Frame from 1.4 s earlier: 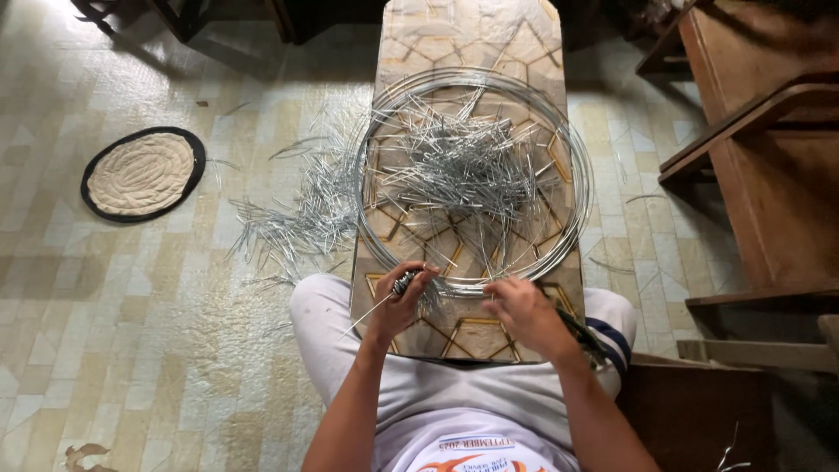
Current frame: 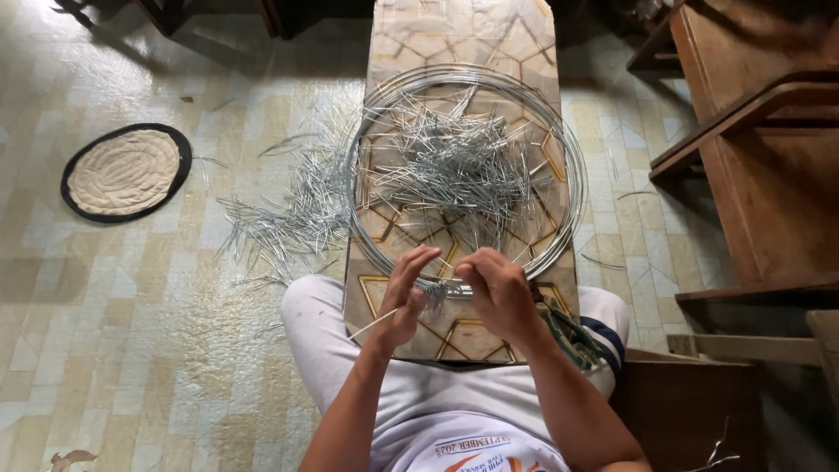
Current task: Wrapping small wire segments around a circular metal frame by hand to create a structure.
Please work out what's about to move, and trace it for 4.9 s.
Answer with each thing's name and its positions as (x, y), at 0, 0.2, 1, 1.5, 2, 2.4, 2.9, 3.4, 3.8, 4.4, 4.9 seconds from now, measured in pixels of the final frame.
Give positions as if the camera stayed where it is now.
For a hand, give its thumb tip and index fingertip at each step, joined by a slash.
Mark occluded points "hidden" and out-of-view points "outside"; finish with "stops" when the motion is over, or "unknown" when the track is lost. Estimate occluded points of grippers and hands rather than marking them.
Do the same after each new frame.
bunch of wire segments threaded on a wire: (434, 294) (442, 289) (465, 284) (469, 265) (470, 90) (497, 88) (476, 141) (459, 306) (450, 338) (377, 312) (375, 326)
left hand: (415, 294)/(441, 250) (411, 283)/(456, 261) (463, 280)/(465, 254) (456, 251)/(478, 243) (461, 20)/(436, 95) outside/(508, 4) (449, 44)/(502, 102) (481, 314)/(488, 293) (471, 331)/(477, 325) (382, 294)/(394, 298) (358, 310)/(373, 311)
right hand: (459, 265)/(454, 275) (479, 260)/(470, 275) (489, 261)/(476, 273) (508, 226)/(492, 244) (594, 6)/(570, 31) outside/(592, 3) (546, 58)/(529, 85) (495, 269)/(493, 291) (480, 296)/(469, 309) (473, 272)/(467, 268) (506, 288)/(502, 278)

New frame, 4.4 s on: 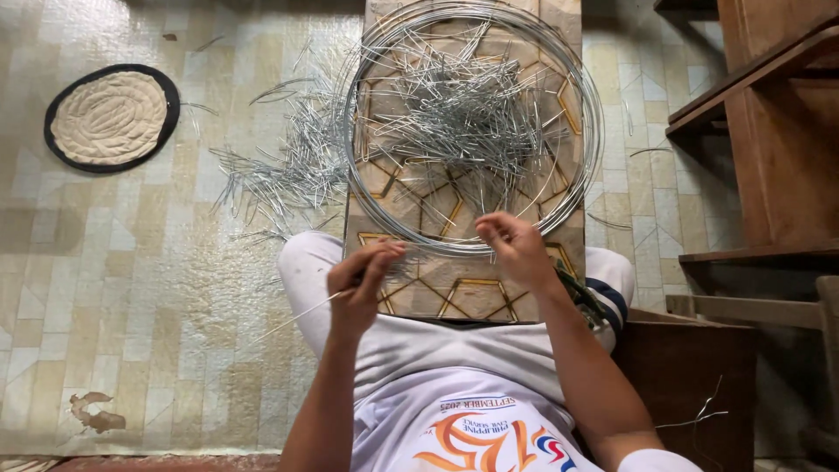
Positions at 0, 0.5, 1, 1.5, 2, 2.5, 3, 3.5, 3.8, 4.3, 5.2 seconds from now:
bunch of wire segments threaded on a wire: (380, 271) (378, 286) (386, 287) (391, 279) (389, 279) (390, 276) (395, 272) (403, 268) (415, 266) (458, 273) (441, 269)
short bent wire segment: hidden (501, 233) (617, 206) (644, 149) (661, 109) (644, 133) (604, 173) (534, 199) hidden hidden hidden
left hand: (386, 253)/(399, 257) (361, 269)/(376, 271) (366, 268)/(381, 272) (370, 265)/(384, 268) (368, 265)/(380, 267) (370, 264)/(384, 268) (375, 263)/(389, 264) (412, 252)/(422, 255) (430, 256)/(438, 254) (438, 263)/(446, 243) (460, 264)/(464, 257)
right hand: (481, 230)/(474, 227) (514, 248)/(510, 237) (624, 187)/(630, 180) (643, 147)/(646, 146) (660, 104)/(661, 102) (652, 124)/(656, 117) (603, 157)/(610, 158) (526, 198)/(533, 189) (463, 261)/(469, 226) (477, 261)/(473, 257) (468, 251)/(463, 234)

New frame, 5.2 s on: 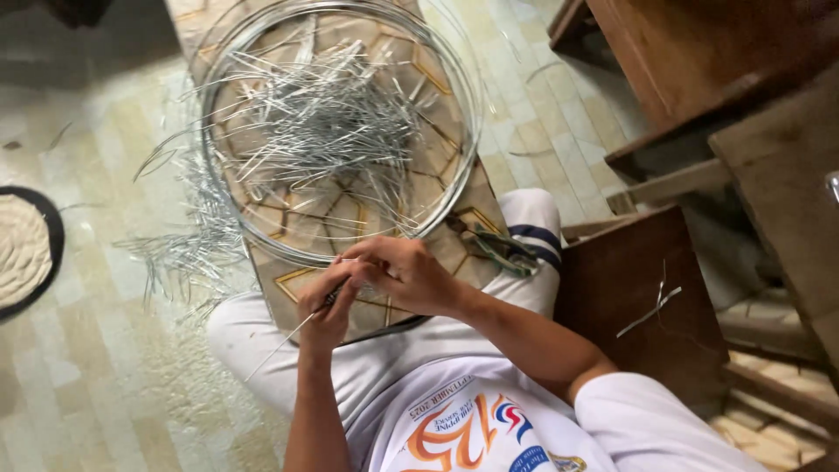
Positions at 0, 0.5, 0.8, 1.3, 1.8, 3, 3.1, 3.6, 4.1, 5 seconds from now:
bunch of wire segments threaded on a wire: (338, 292) (331, 293) (325, 293) (321, 294) (319, 294) (317, 294) (316, 297) (323, 297) (318, 301) (316, 294)
short bent wire segment: hidden (437, 143) (434, 146) (395, 200) (356, 244) (326, 275) hidden hidden hidden hidden
short bent wire segment: hidden hidden hidden hidden hidden hidden hidden hidden (422, 98) (434, 49)
left hand: (361, 276)/(363, 267) (347, 277)/(356, 274) (341, 276)/(350, 271) (340, 273)/(348, 268) (338, 272)/(345, 269) (342, 289)/(317, 261) (343, 291)/(310, 254) (345, 280)/(348, 276) (337, 282)/(341, 277) (334, 276)/(340, 272)
right hand: (350, 268)/(340, 252) (440, 162)/(446, 149) (449, 164)/(453, 161) (401, 200)/(398, 189) (358, 244)/(352, 230) (328, 272)/(324, 270) (329, 276)/(323, 274) (369, 213)/(372, 228) (429, 101)/(430, 98) (437, 27)/(443, 30)

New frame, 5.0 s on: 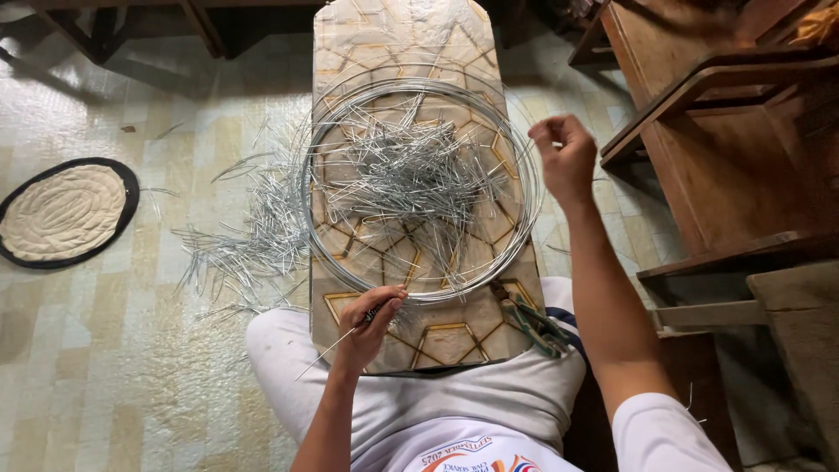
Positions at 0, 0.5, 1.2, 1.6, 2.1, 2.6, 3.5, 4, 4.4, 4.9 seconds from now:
short bent wire segment: (528, 142) (513, 161) (414, 258) (408, 270) (430, 266) (443, 278) (413, 291) hidden hidden hidden
short bent wire segment: hidden hidden hidden hidden hidden hidden hidden (451, 269) (457, 251) (498, 222)
right hand: (536, 127)/(540, 130) (528, 127)/(531, 128) (407, 230)/(407, 228) (401, 236)/(402, 238) (421, 231)/(419, 233) (436, 280)/(446, 266) (415, 285)/(407, 278) (458, 282)/(465, 277) (475, 262)/(482, 267) (509, 219)/(518, 227)

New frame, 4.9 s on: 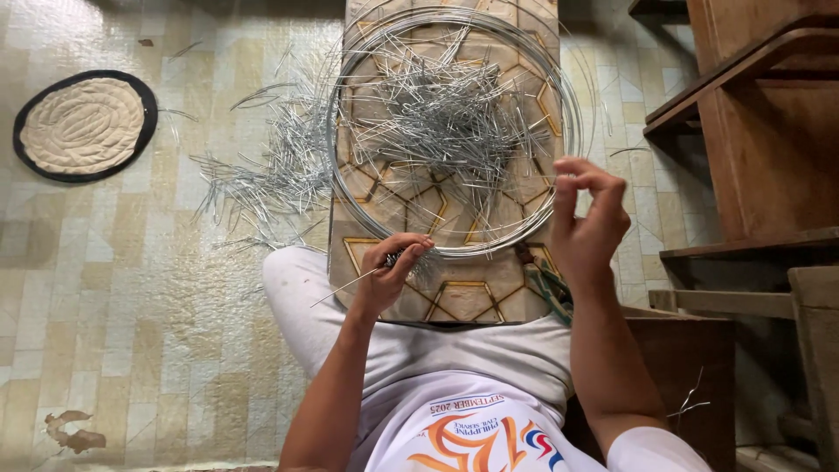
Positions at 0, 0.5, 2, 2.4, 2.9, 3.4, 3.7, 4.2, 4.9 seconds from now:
bunch of wire segments threaded on a wire: (405, 262) (405, 264) (425, 249) (429, 256) (434, 259) (434, 257) (432, 257) (445, 264) (431, 286)
short bent wire segment: (551, 177) (476, 219) (443, 242) hidden hidden hidden hidden hidden hidden
left hand: (421, 245)/(428, 247) (421, 246)/(428, 249) (428, 243)/(435, 216) (454, 269)/(445, 227) (407, 242)/(423, 237) (430, 245)/(432, 231) (449, 254)/(452, 240) (442, 261)/(458, 243) (457, 287)/(457, 265)
right hand: (563, 175)/(571, 185) (475, 223)/(489, 213) (453, 238)/(447, 236) (452, 240)/(447, 239) (460, 232)/(455, 231) (459, 230)/(453, 229) (461, 233)/(456, 230) (463, 244)/(457, 240) (454, 266)/(448, 261)

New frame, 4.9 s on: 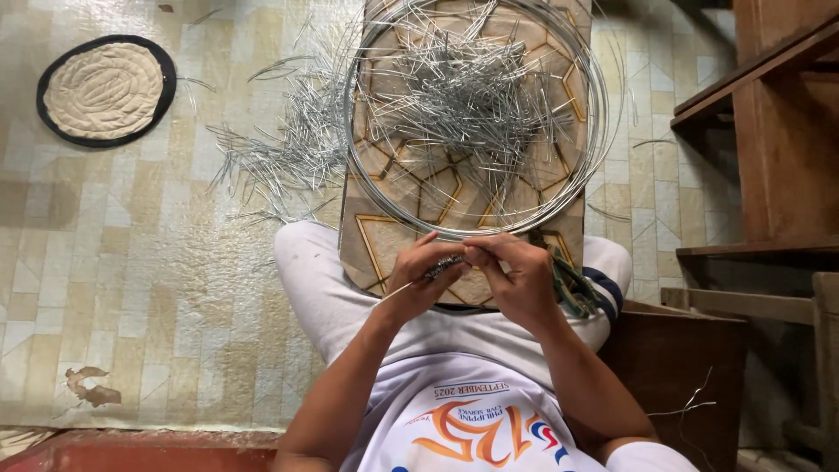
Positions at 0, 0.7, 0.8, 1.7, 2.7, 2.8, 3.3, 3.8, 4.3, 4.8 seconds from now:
bunch of wire segments threaded on a wire: (442, 266) (427, 271) (407, 268) (403, 255) (403, 255) (401, 254) (401, 254) (398, 254) (410, 249) (403, 248)
short bent wire segment: hidden hidden hidden (509, 224) (549, 255) (543, 245) (517, 242) (478, 237) (437, 234) hidden
left hand: (468, 269)/(469, 247) (458, 262)/(461, 258) (441, 254)/(445, 251) (423, 241)/(426, 238) (423, 238)/(428, 235) (422, 237)/(427, 235) (420, 236)/(424, 233) (421, 237)/(424, 234) (428, 254)/(428, 223) (420, 238)/(429, 233)
right hand: (467, 247)/(461, 241) (465, 252)/(459, 239) (496, 227)/(489, 214) (528, 248)/(528, 243) (562, 257)/(557, 250) (558, 249)/(550, 240) (529, 243)/(522, 235) (479, 249)/(481, 231) (446, 233)/(436, 230) (479, 214)/(476, 201)

